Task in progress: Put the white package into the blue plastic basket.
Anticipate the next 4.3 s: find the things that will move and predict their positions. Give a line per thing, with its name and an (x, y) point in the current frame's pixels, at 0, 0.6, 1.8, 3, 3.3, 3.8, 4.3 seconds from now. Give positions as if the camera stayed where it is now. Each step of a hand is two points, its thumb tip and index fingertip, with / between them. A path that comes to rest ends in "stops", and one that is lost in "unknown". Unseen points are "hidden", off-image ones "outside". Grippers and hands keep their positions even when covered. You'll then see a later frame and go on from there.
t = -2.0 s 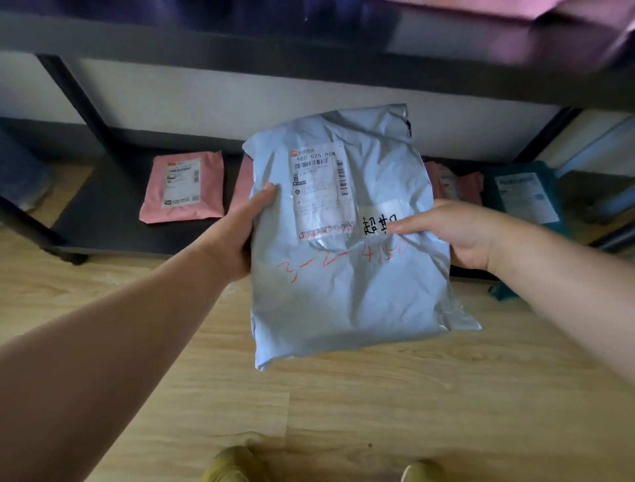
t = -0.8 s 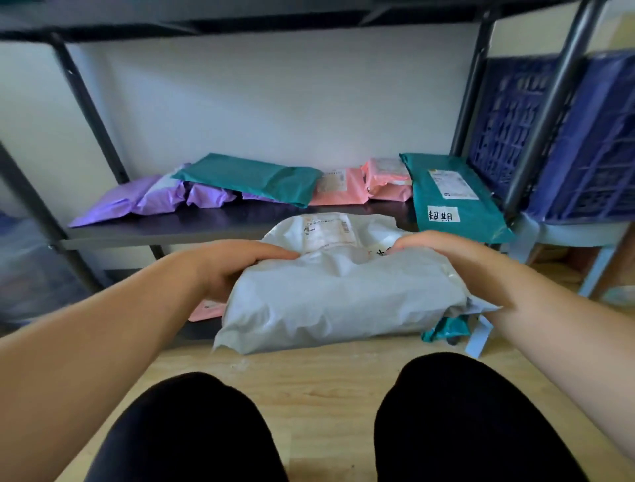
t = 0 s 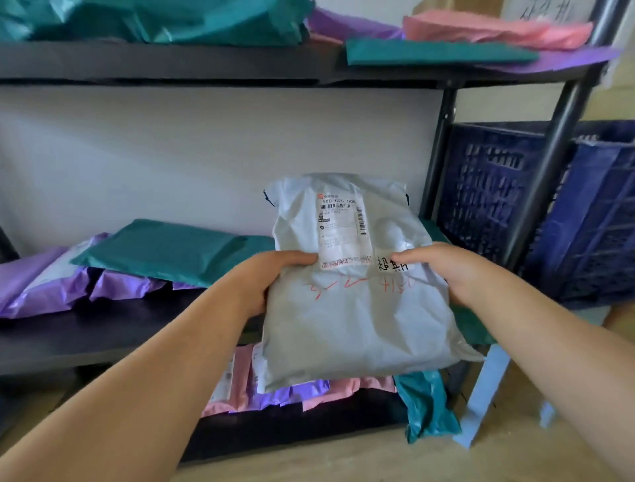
white plastic mailer package: (355, 278) (355, 244) outside outside outside outside (615, 200)
left hand: (316, 263)/(318, 267) (335, 210)/(331, 220) outside/(543, 126) outside outside outside/(624, 161) (630, 211)/(588, 218)
right hand: (386, 260)/(384, 257) (382, 222)/(388, 225) outside outside outside outside outside

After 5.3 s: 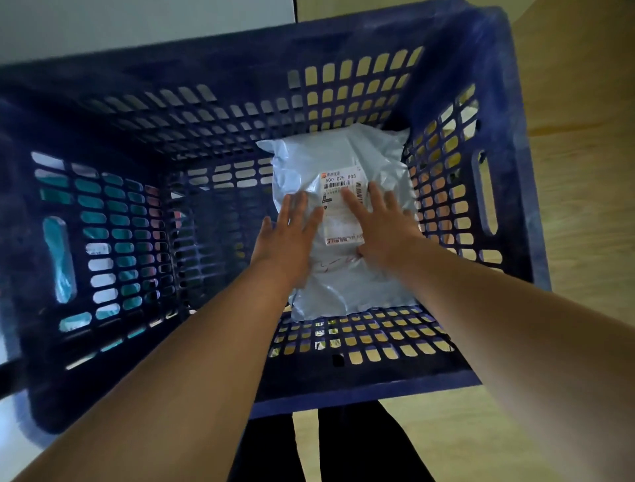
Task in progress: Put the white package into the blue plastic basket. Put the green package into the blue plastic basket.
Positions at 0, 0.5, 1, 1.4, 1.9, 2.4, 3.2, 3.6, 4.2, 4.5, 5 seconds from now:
left hand: (309, 258)/(318, 199) (284, 262)/(296, 208) (191, 379)/(194, 303) outside outside outside outside outside outside outside outside
right hand: (362, 246)/(348, 181) (378, 251)/(373, 210) (334, 330)/(326, 284) outside/(154, 475) outside outside outside outside outside outside outside

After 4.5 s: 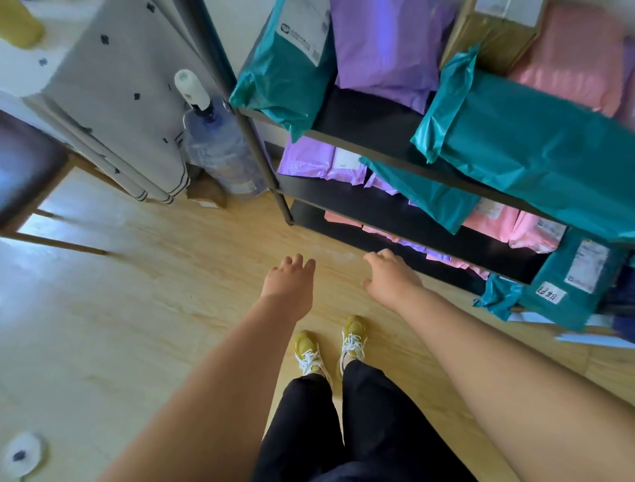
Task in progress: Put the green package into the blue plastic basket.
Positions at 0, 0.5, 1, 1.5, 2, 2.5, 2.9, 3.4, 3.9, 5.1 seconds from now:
left hand: (302, 285)/(310, 256) (322, 287)/(325, 263) (334, 269)/(334, 250) (325, 242)/(323, 229) (329, 231)/(329, 215) (334, 224)/(330, 211) (334, 218)/(334, 219) (339, 226)/(338, 221) (341, 228)/(341, 221) (347, 229)/(341, 213)
right hand: (364, 278)/(367, 255) (372, 288)/(372, 265) (369, 269)/(371, 255) (354, 232)/(354, 221) (354, 228)/(353, 213) (358, 216)/(364, 210) (354, 219)/(359, 214) (354, 220)/(355, 212) (357, 224)/(355, 216) (362, 231)/(363, 219)

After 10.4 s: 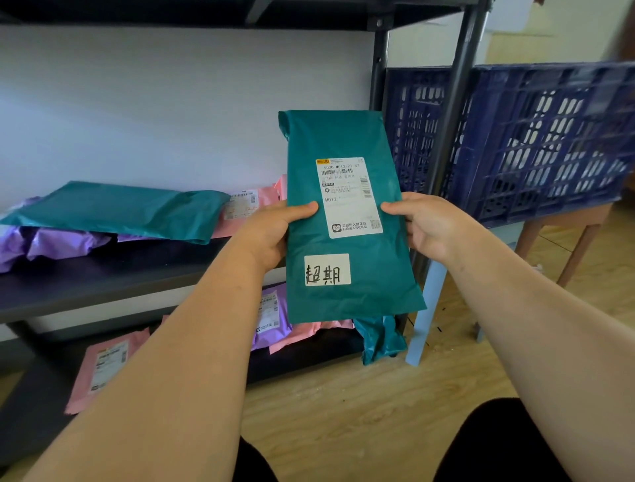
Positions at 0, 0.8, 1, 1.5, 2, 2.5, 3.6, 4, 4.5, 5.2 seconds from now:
green package with handwritten sticker: (347, 216) (367, 221) (390, 221) (543, 210) outside outside (566, 60) (553, 69) (546, 116) (546, 116)
left hand: (319, 210)/(322, 202) (329, 203)/(332, 199) (346, 199)/(345, 195) (447, 178)/(449, 171) (613, 80)/(608, 80) (554, 48)/(548, 34) (522, 52)/(509, 53) (515, 71)/(503, 79) (514, 71)/(505, 78) (536, 39)/(527, 52)
right hand: (380, 209)/(372, 194) (400, 204)/(394, 196) (426, 192)/(429, 179) (577, 159)/(581, 136) outside outside (550, 59)/(548, 65) (529, 88)/(525, 87) (529, 84)/(540, 85) (582, 42)/(568, 56)

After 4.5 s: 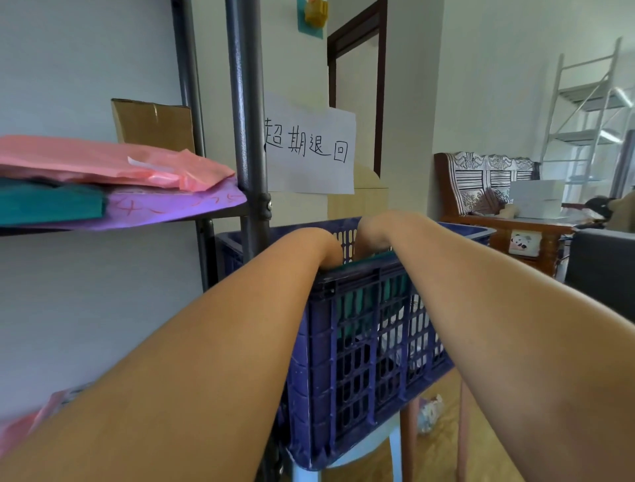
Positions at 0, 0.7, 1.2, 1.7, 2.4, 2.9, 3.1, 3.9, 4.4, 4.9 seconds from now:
small plump pink package: (189, 431) (189, 431) (189, 431) (189, 431) (164, 411) (175, 407) (178, 413) (98, 463) (101, 477) (92, 480)
left hand: (327, 262)/(326, 261) (328, 244)/(330, 249) (229, 340)/(255, 302) outside/(21, 476) (121, 459)/(143, 416) (139, 469)/(147, 447) (139, 466)/(157, 432) outside outside outside
right hand: (357, 256)/(368, 257) (383, 234)/(378, 242) (338, 258)/(318, 249) (165, 443)/(169, 411) (193, 421)/(213, 381) (205, 420)/(221, 388) (189, 428)/(213, 379) outside/(167, 444) outside/(129, 476) outside

